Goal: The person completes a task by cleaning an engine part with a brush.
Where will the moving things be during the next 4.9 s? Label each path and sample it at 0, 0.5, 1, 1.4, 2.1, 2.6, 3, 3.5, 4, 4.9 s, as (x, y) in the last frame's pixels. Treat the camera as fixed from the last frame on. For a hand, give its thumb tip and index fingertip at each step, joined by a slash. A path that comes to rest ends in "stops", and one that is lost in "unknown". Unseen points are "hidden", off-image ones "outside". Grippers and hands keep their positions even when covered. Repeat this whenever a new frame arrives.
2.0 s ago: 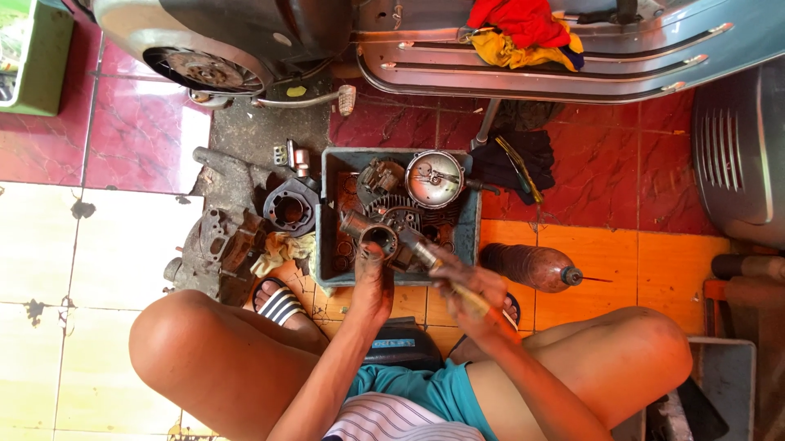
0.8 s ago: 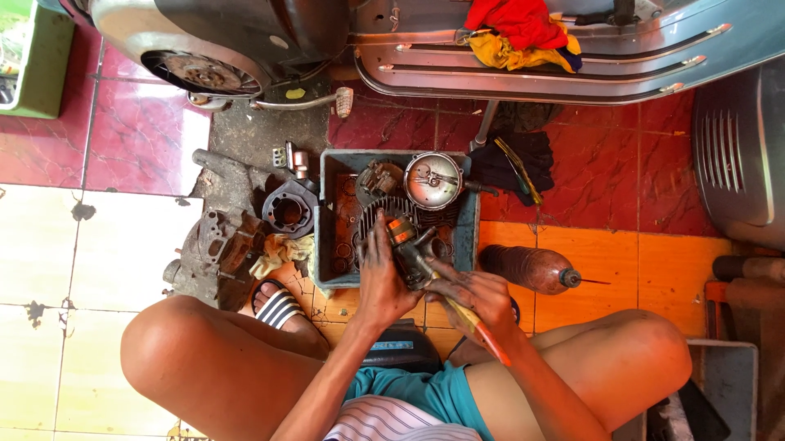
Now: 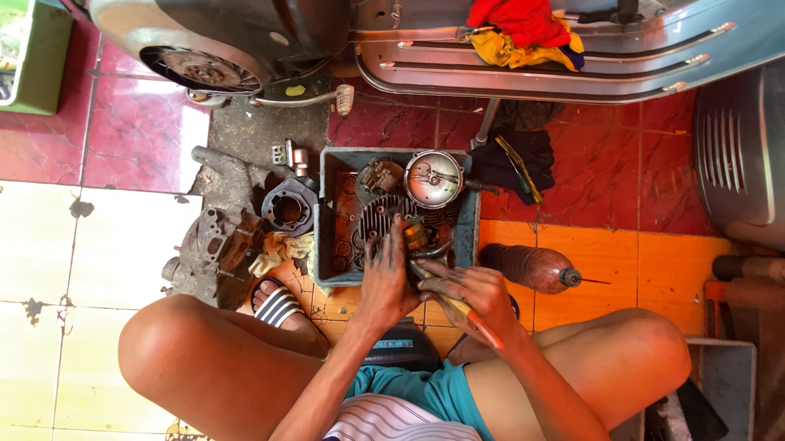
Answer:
metal carburetor: (415, 247) (411, 245) (404, 239) (403, 239) (432, 245) (439, 239) (424, 240) (410, 243) (416, 256) (414, 253)
paintbrush with orange-tipped wooden handle: (454, 303) (457, 304) (457, 301) (482, 265) (486, 269) (507, 273) (483, 272) (548, 284) (462, 288) (469, 287)
left hand: (431, 295)/(398, 215) (423, 284)/(392, 213) (424, 274)/(376, 206) (419, 275)/(368, 205) (451, 298)/(375, 208) (428, 263)/(425, 251) (410, 256)/(402, 237) (382, 243)/(387, 234) (382, 246)/(399, 237) (438, 277)/(407, 235)
right hand: (421, 292)/(419, 287) (431, 295)/(426, 289) (429, 295)/(427, 290) (466, 255)/(458, 229) (462, 255)/(463, 232) (483, 243)/(485, 220) (464, 254)/(470, 225) (518, 264)/(514, 251) (436, 279)/(436, 274) (443, 280)/(444, 274)

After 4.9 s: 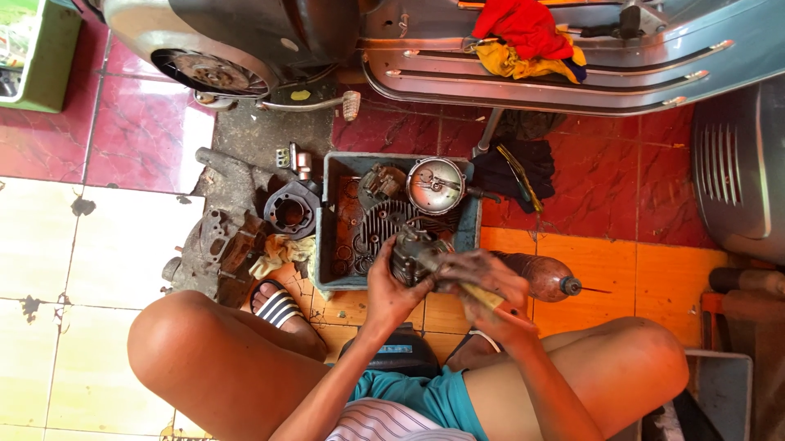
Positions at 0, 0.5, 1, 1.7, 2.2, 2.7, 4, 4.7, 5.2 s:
paintbrush with orange-tipped wooden handle: (470, 288) (479, 281) (472, 286) (485, 273) (488, 273) (486, 269) (494, 262) (483, 277) (476, 278)
left hand: (438, 279)/(408, 237) (423, 278)/(406, 234) (420, 282)/(408, 234) (413, 282)/(406, 232) (413, 285)/(405, 236) (412, 293)/(408, 236) (415, 286)/(411, 239) (442, 296)/(417, 245) (437, 273)/(414, 243)
right hand: (444, 281)/(445, 274) (452, 280)/(450, 274) (439, 273)/(442, 273) (443, 269)/(455, 254) (442, 257)/(450, 249) (440, 261)/(445, 257) (458, 250)/(466, 247) (448, 264)/(450, 262) (453, 267)/(452, 270)

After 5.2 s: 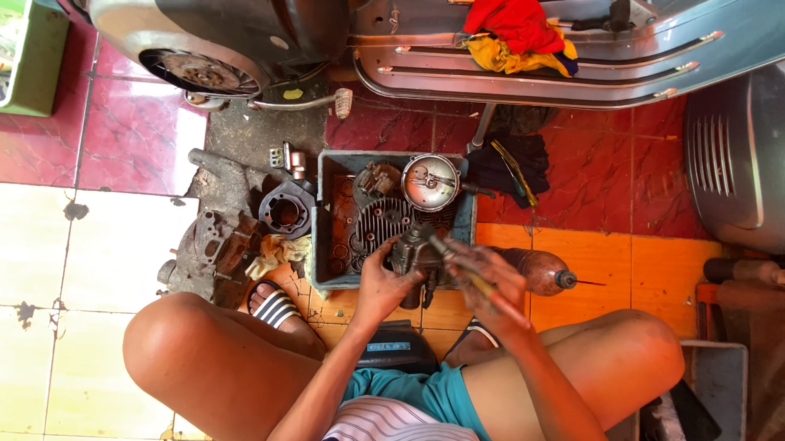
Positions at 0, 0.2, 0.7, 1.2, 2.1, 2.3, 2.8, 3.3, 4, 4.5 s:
metal carburetor: (415, 260) (410, 257) (406, 252) (391, 240) (380, 236) (382, 236) (382, 236) (386, 229) (389, 234) (389, 235)
paintbrush with orange-tipped wooden handle: (473, 277) (474, 281) (449, 309) (428, 305) (422, 305) (426, 306) (420, 312) (444, 295) (460, 288) (467, 289)
left hand: (435, 272)/(412, 242) (405, 245)/(402, 239) (385, 221)/(385, 231) (356, 228)/(372, 228) (342, 226)/(376, 234) (345, 225)/(361, 224) (357, 227)/(370, 229) (360, 222)/(375, 230) (393, 235)/(354, 233) (390, 234)/(351, 232)
right hand: (450, 265)/(450, 268) (442, 270)/(441, 268) (417, 297)/(414, 292) (421, 313)/(410, 290) (415, 308)/(405, 292) (421, 308)/(408, 292) (407, 318)/(399, 298) (429, 295)/(423, 282) (434, 281)/(435, 276) (443, 277)/(438, 276)

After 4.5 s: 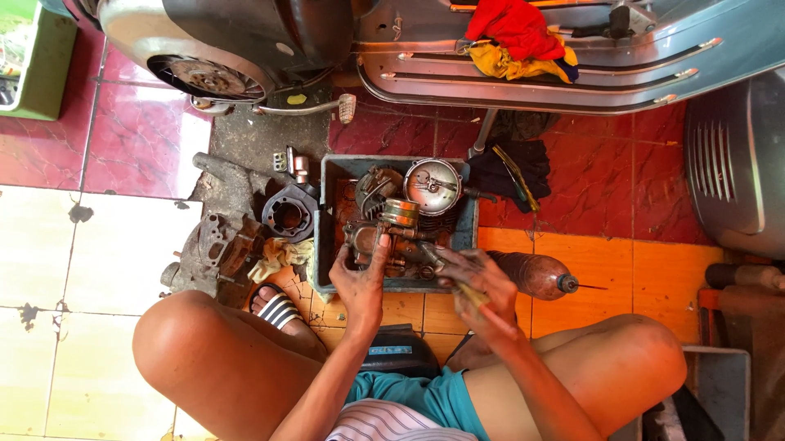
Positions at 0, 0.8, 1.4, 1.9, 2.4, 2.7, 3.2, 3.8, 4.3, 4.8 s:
metal carburetor: (390, 238) (385, 231) (392, 250) (397, 254) (401, 249) (387, 241) (390, 227) (398, 225) (394, 228) (397, 232)
paintbrush with orange-tipped wooden handle: (469, 290) (514, 272) (480, 295) (480, 293) (478, 286) (470, 297) (453, 302) (449, 299) (467, 282) (477, 285)
left hand: (391, 236)/(353, 234) (357, 229)/(367, 227) (357, 244)/(389, 230) (371, 232)/(403, 230) (380, 236)/(412, 233) (367, 241)/(396, 238) (368, 233)/(391, 230) (385, 235)/(382, 241) (402, 242)/(363, 240) (413, 246)/(373, 225)
right hand: (444, 279)/(439, 277) (483, 262)/(479, 264) (457, 291)/(448, 287) (455, 290)/(446, 289) (461, 285)/(453, 285) (443, 287)/(437, 284) (434, 298)/(431, 295) (423, 286)/(420, 282) (450, 279)/(448, 274) (451, 272)/(449, 267)

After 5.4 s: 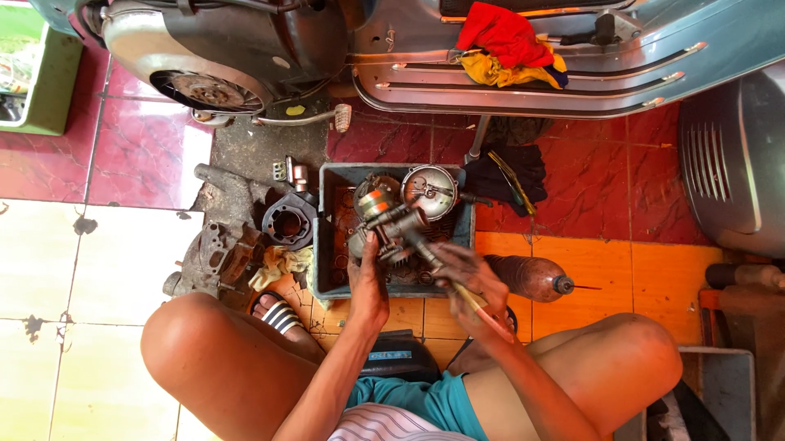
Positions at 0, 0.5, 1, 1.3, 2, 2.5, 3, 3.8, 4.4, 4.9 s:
metal carburetor: (390, 225) (394, 229) (397, 228) (396, 228) (399, 231) (395, 230) (399, 220) (420, 246) stops
paintbrush with orange-tipped wooden handle: (459, 288) (447, 290) (462, 295) (481, 275) (485, 259) (483, 271) (496, 261) (475, 260) (465, 269) (458, 276)
left hand: (372, 228)/(352, 244) (370, 234)/(394, 232) (372, 229)/(403, 234) (373, 233)/(400, 237) (374, 227)/(401, 229) (370, 232)/(407, 233) (388, 244)/(397, 245) (399, 254)/(402, 263) (399, 243)/(401, 238) (450, 285)/(413, 227)
right hand: (438, 284)/(434, 278) (433, 293)/(433, 293) (439, 287)/(433, 285) (463, 271)/(458, 272) (470, 254)/(464, 255) (454, 261)/(448, 263) (480, 249)/(471, 254) (465, 247)/(462, 220) (440, 257)/(441, 240) (445, 261)/(447, 238)

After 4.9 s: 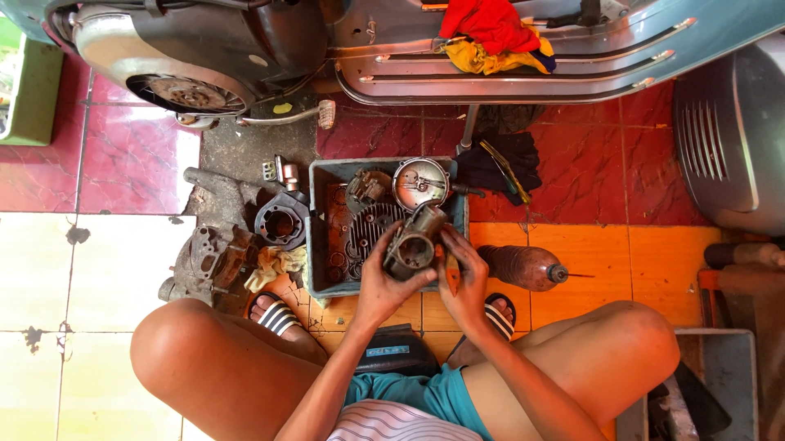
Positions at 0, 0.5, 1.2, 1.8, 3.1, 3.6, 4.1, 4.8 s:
metal carburetor: (415, 245) (395, 242) (394, 241) (392, 240) (389, 231) (389, 232) (383, 227) (383, 226)
paintbrush with orange-tipped wooden handle: (451, 269) (469, 268) (456, 281) (452, 282) (439, 296) (436, 292) (427, 313) (409, 331)
left hand: (442, 279)/(404, 221) (400, 252)/(394, 257) (392, 251)/(390, 259) (373, 245)/(404, 249) (379, 249)/(380, 244) (374, 247)/(380, 237) (360, 245)/(381, 229) (359, 240)/(376, 223)
right hand: (439, 254)/(439, 231) (463, 287)/(450, 254) (439, 278)/(429, 274) (436, 284)/(432, 279) (416, 293)/(414, 290) (414, 291)/(415, 286) (407, 315)/(401, 302) (391, 323)/(380, 309)

